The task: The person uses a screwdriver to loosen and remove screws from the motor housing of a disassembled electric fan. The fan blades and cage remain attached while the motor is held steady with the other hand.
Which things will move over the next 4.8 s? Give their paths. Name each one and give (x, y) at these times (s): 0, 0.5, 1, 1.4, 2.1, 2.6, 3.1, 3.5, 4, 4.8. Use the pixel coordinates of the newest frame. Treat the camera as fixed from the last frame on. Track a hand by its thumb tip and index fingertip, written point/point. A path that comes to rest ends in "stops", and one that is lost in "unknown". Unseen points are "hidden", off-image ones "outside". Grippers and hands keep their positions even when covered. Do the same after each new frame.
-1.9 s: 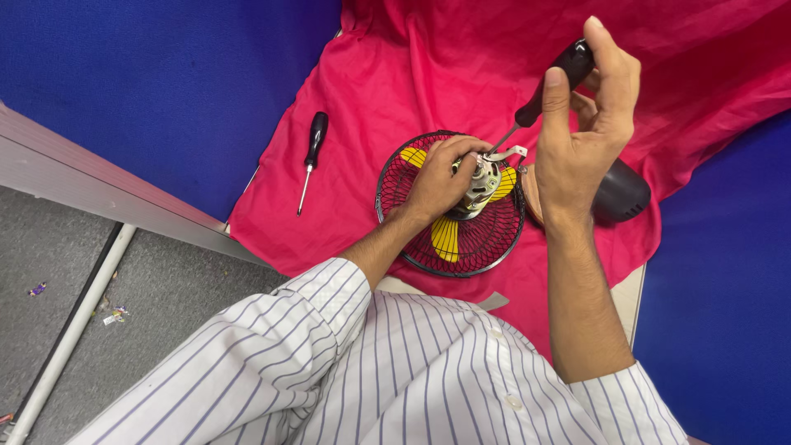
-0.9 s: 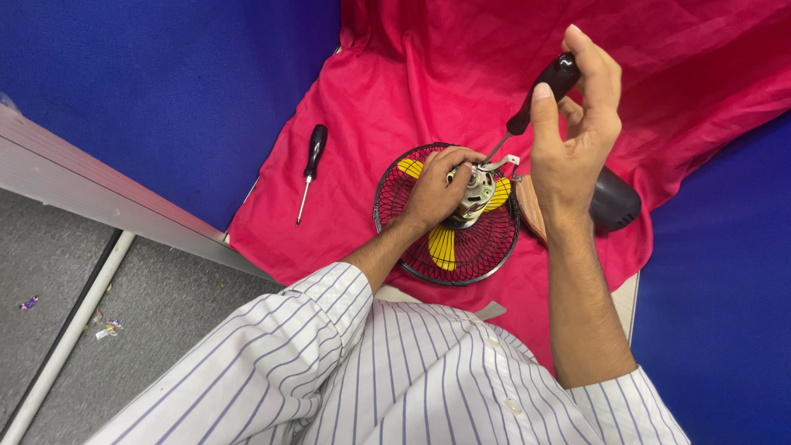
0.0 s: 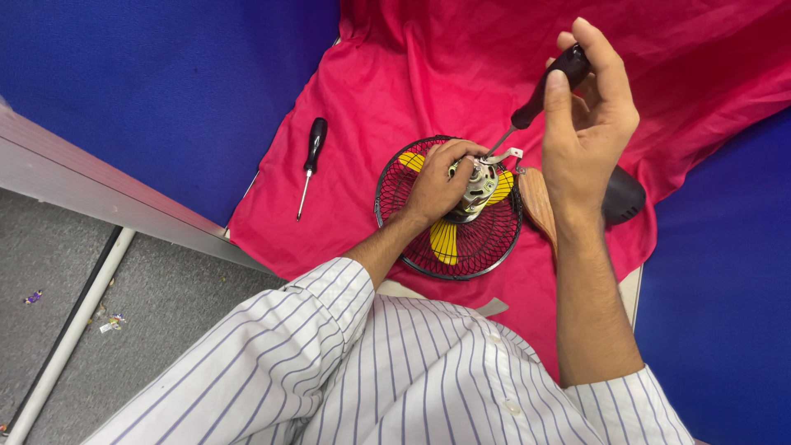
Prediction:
right hand: (552, 77)/(579, 32) (524, 79)/(557, 37) (535, 77)/(569, 31) (537, 74)/(565, 45) (531, 87)/(568, 42) (543, 77)/(580, 37) (541, 82)/(574, 40) (544, 85)/(575, 40) (529, 87)/(565, 47) (525, 93)/(564, 49)

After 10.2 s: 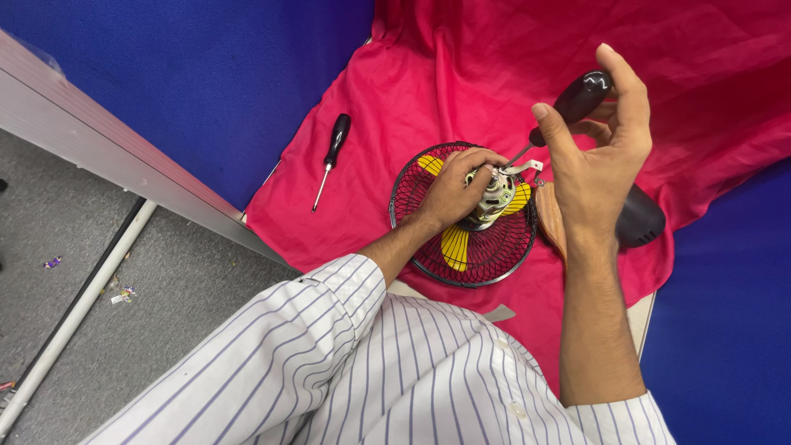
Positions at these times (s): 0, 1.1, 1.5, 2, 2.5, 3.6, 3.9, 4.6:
large black-handled screwdriver: (551, 125) (615, 149) (545, 220) (549, 229) (587, 210) (591, 165) (613, 174) (592, 165)
left hand: (489, 168)/(503, 162) (487, 170)/(504, 164) (488, 170)/(504, 164) (488, 168)/(505, 163) (489, 169)/(503, 160) (514, 201)/(513, 168) (501, 187)/(504, 159) (506, 192)/(490, 151)
right hand: (533, 103)/(598, 52) (592, 106)/(620, 86) (526, 184)/(536, 180) (539, 188)/(547, 182) (612, 172)/(628, 165) (645, 131)/(650, 125) (680, 139)/(681, 131) (621, 134)/(637, 125)

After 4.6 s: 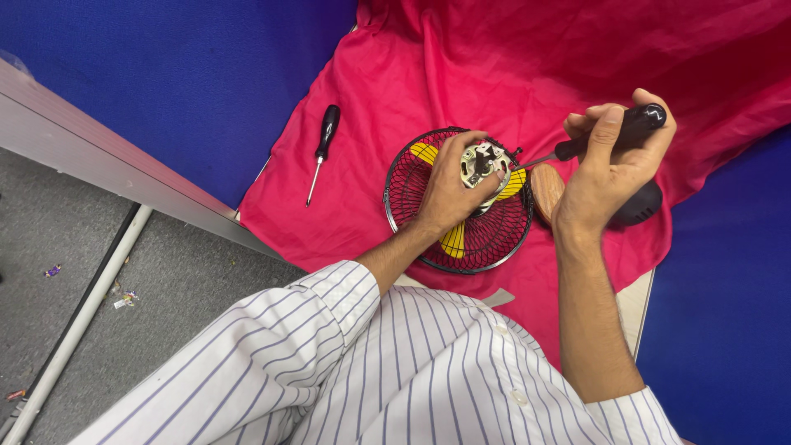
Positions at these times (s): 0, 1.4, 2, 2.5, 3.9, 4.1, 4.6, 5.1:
large black-handled screwdriver: (585, 143) (557, 127) (555, 142) (548, 141) (545, 140) (548, 147) (548, 141) (544, 142)
caged fan with yellow blades and exposed motor: (459, 201) (465, 223) stops
left hand: (498, 176)/(481, 134) (519, 217)/(470, 170) (494, 165)/(481, 181) (483, 165)/(467, 184) stops
right hand: (614, 109)/(630, 99) (566, 108)/(602, 71) (560, 114)/(595, 96) (561, 115)/(591, 89) (584, 111)/(593, 77) (577, 108)/(593, 86) (594, 115)/(603, 81) (564, 111)/(585, 83)

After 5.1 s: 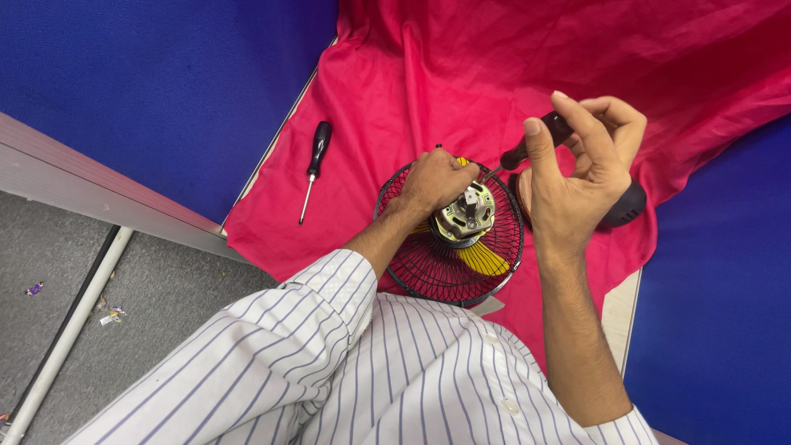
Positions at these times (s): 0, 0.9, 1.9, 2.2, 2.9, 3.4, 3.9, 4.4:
right hand: (541, 119)/(558, 92) (565, 125)/(575, 90) (552, 123)/(563, 93) (553, 121)/(570, 92) (548, 125)/(572, 93) (547, 125)/(560, 95) (538, 117)/(555, 87) (549, 124)/(562, 93)

